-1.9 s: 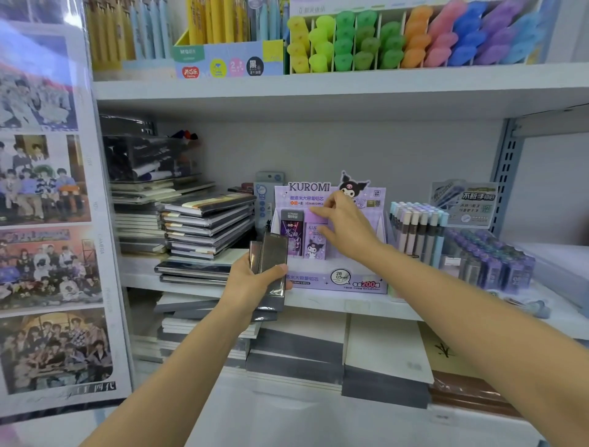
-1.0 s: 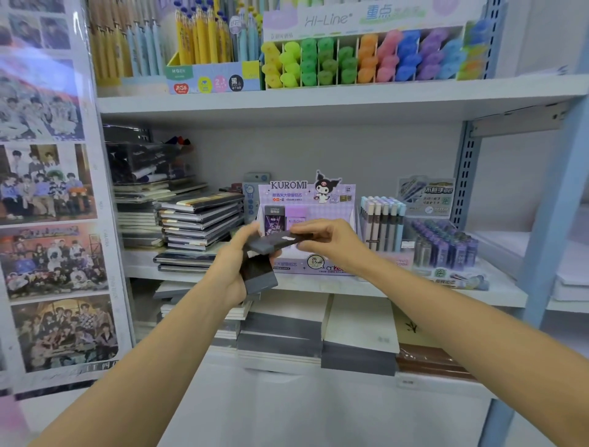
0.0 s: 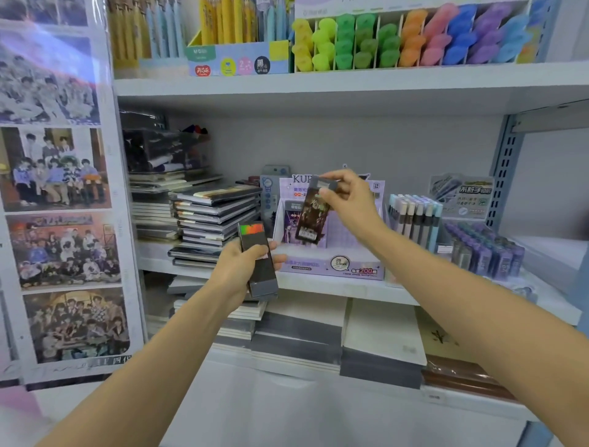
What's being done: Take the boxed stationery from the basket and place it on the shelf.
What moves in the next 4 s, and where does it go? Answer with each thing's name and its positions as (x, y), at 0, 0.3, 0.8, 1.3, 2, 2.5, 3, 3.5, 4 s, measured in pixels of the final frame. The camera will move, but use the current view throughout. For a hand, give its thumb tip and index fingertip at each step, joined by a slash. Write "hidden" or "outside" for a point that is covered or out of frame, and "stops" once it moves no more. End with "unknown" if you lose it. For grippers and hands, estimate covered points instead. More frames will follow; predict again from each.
black lead case with dark brown artwork: (315, 212) (297, 217) (290, 222) (293, 222) (300, 220) (300, 220) (300, 220) hidden hidden
black lead case with orange artwork: (258, 261) (257, 261) (258, 262) (262, 260) (285, 233) (296, 243) (313, 207) (292, 225) (293, 227)
left hand: (265, 247)/(273, 245) (264, 250)/(266, 242) (266, 251)/(268, 243) (272, 250)/(273, 241) (268, 209)/(284, 225) (287, 239)/(293, 243) (283, 281)/(292, 249) stops
right hand: (321, 192)/(321, 179) (306, 205)/(307, 194) (293, 209)/(291, 193) (293, 213)/(292, 195) (311, 243)/(303, 235) (303, 222)/(302, 194) (324, 194)/(328, 185) (295, 210)/(294, 202) (302, 218)/(296, 202)

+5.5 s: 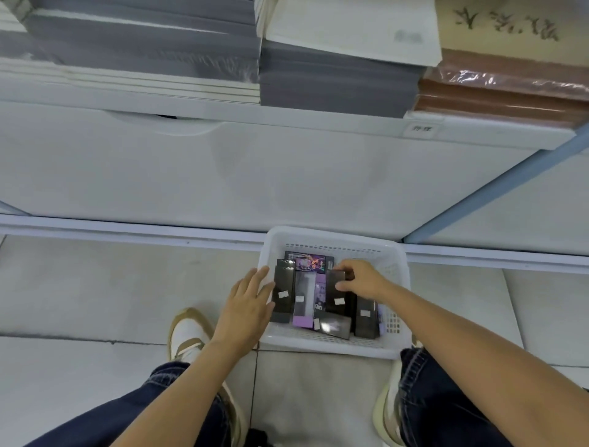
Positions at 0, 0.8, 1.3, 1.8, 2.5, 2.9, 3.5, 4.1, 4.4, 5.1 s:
black lead case with purple artwork: (332, 324) (332, 324) (328, 303) (305, 244) (162, 13) hidden hidden hidden hidden hidden
black lead case with pink-purple holographic artwork: (304, 293) (304, 293) (295, 291) (241, 237) (56, 64) hidden hidden hidden hidden hidden
black lead case with dark gold holographic artwork: (337, 290) (280, 297) (272, 299) (247, 276) (21, 106) hidden hidden hidden hidden hidden
left hand: (274, 297)/(274, 276) (298, 298)/(297, 295) (288, 296)/(285, 294) (273, 235)/(263, 236) (158, 36)/(125, 35) unknown
right hand: (336, 287)/(332, 273) (323, 286)/(322, 286) (335, 296)/(335, 291) (309, 235)/(302, 218) (211, 33)/(183, 47) unknown

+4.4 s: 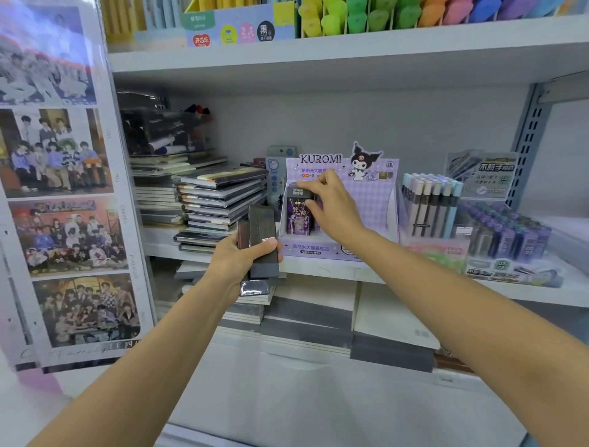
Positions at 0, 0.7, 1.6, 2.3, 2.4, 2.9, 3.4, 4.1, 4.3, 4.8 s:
black lead case with pink-purple holographic artwork: (264, 241) (306, 238) (295, 219) (295, 209) (296, 209) (299, 215) (298, 212) stops
black lead case with dark gold holographic artwork: (248, 256) (271, 254) (265, 236) (257, 236) (258, 236) (266, 239) (298, 233) (329, 209) (339, 218) (366, 190)
left hand: (276, 241)/(270, 239) (298, 236)/(291, 232) (288, 225)/(283, 218) (270, 225)/(270, 223) (271, 226)/(272, 223) (280, 230)/(278, 226) (312, 229)/(307, 223) (321, 210)/(324, 223) (331, 221)/(331, 237) (338, 262)/(335, 232)
right hand: (306, 199)/(299, 181) (325, 210)/(318, 202) (302, 195)/(298, 176) (299, 190)/(298, 181) (301, 191)/(299, 181) (308, 201)/(300, 183) (310, 208)/(303, 191) (343, 218)/(337, 214) (344, 203)/(347, 174) (372, 164)/(366, 157)

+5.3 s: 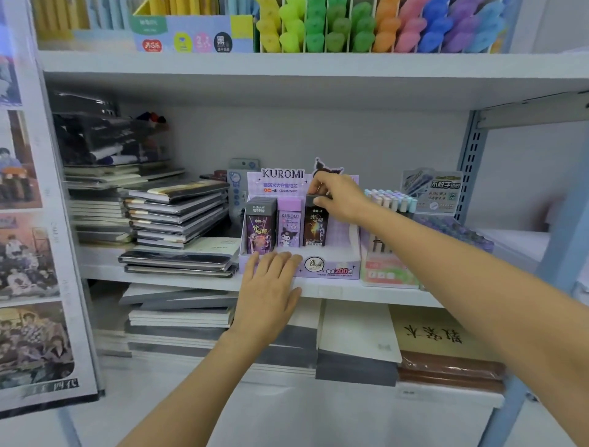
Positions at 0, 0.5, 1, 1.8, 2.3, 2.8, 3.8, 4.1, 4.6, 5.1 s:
black lead case with mauve character artwork: hidden hidden hidden hidden hidden hidden outside (317, 436) (334, 404) (343, 333)
black lead case with orange-red artwork: hidden hidden outside outside outside outside outside (294, 443) (283, 408) (285, 351)
purple Kuromi lead case: hidden hidden outside outside outside outside outside outside outside (314, 433)
left hand: (298, 286)/(297, 257) (294, 289)/(297, 252) outside/(306, 432) outside outside outside (323, 446)/(315, 445) (311, 422)/(297, 414) (303, 371)/(292, 374) (299, 314)/(296, 318)
right hand: (317, 198)/(313, 193) (314, 209)/(309, 184) (314, 427)/(302, 429) outside outside outside (327, 435)/(330, 408) (319, 445)/(328, 403) (333, 411)/(328, 357) (381, 327)/(364, 325)

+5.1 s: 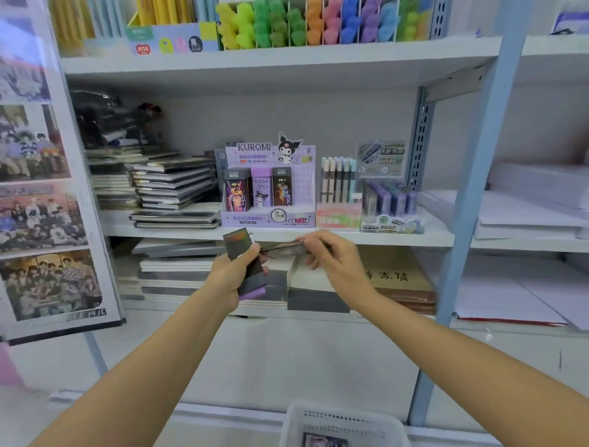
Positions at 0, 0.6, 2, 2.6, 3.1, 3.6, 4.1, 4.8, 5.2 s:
black lead case with mauve character artwork: (282, 246) (292, 165) (282, 189) hidden hidden hidden (273, 183) hidden hidden
black lead case with orange-red artwork: (244, 261) (238, 214) (245, 208) (266, 193) (275, 175) (275, 191) (289, 176) (279, 188) (281, 189)
purple Kuromi lead case: (251, 291) (239, 247) (235, 217) (244, 209) (247, 202) (248, 201) (244, 209) (249, 221) (249, 220)
left hand: (260, 244)/(260, 251) (250, 207)/(254, 212) (254, 207)/(250, 203) (261, 195)/(258, 194) (239, 158)/(263, 180) (271, 196)/(262, 186) (251, 206)/(248, 192) (255, 220)/(255, 205) (256, 219)/(255, 203)
right hand: (305, 240)/(298, 243) (298, 150)/(297, 149) (280, 171)/(274, 161) (275, 174)/(272, 161) (288, 184)/(283, 178) (277, 164)/(274, 152) (291, 161)/(291, 150) (276, 164)/(275, 161) (284, 168)/(282, 165)

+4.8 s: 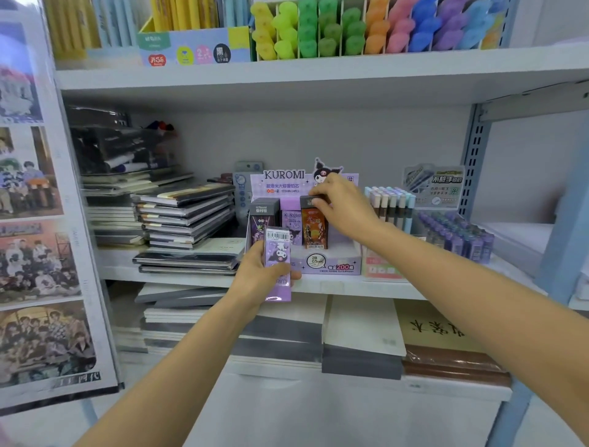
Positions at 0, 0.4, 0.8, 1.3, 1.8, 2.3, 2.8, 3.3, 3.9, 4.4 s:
purple Kuromi lead case: (277, 265) (278, 263) (293, 263) (290, 229) (317, 248) (300, 211) (290, 224) (291, 225) (291, 227) hidden
left hand: (287, 267)/(286, 246) (289, 266)/(287, 245) (309, 268)/(306, 243) (276, 227)/(256, 222) (303, 253)/(298, 242) (287, 291)/(285, 253) (284, 295)/(284, 253) (282, 296)/(285, 253) outside/(317, 426) outside
right hand: (313, 196)/(310, 192) (323, 201)/(319, 196) (297, 223)/(292, 206) (325, 237)/(328, 229) (321, 217)/(314, 209) (307, 188)/(303, 182) (288, 202)/(281, 196) (297, 207)/(287, 194) (330, 417)/(321, 418) outside

